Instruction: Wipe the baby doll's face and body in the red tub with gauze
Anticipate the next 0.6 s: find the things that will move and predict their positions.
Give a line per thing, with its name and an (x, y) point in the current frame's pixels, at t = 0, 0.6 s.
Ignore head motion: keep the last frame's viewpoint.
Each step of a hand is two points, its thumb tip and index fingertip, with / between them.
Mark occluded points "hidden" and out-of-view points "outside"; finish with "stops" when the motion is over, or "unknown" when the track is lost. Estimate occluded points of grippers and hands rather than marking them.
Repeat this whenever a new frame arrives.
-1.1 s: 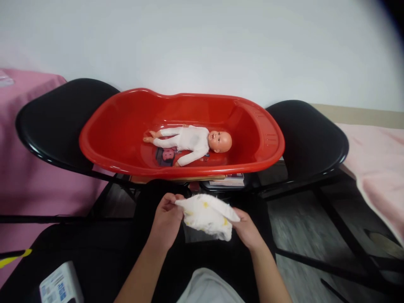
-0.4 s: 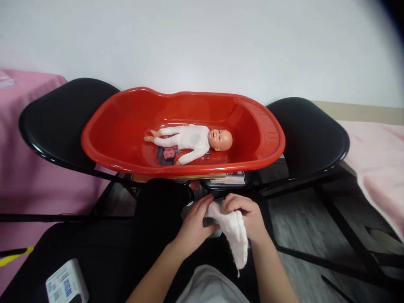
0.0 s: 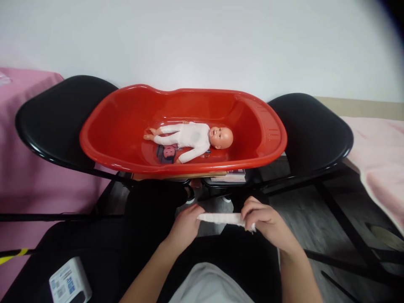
left hand: (197, 217)/(206, 217) (204, 208)/(203, 211)
right hand: (247, 217)/(246, 232) (244, 203)/(239, 201)

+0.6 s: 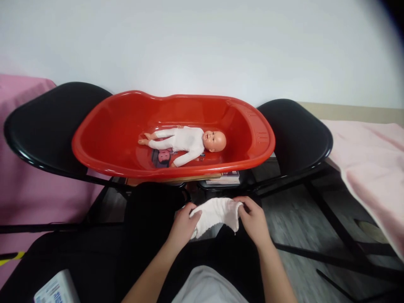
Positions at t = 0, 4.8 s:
white gauze cloth with yellow spots: (217, 213) (205, 146)
baby doll with white body: (187, 140) (177, 127)
left hand: (199, 210)/(198, 214) (187, 137)/(190, 135)
right hand: (238, 204)/(233, 202) (198, 158)/(199, 161)

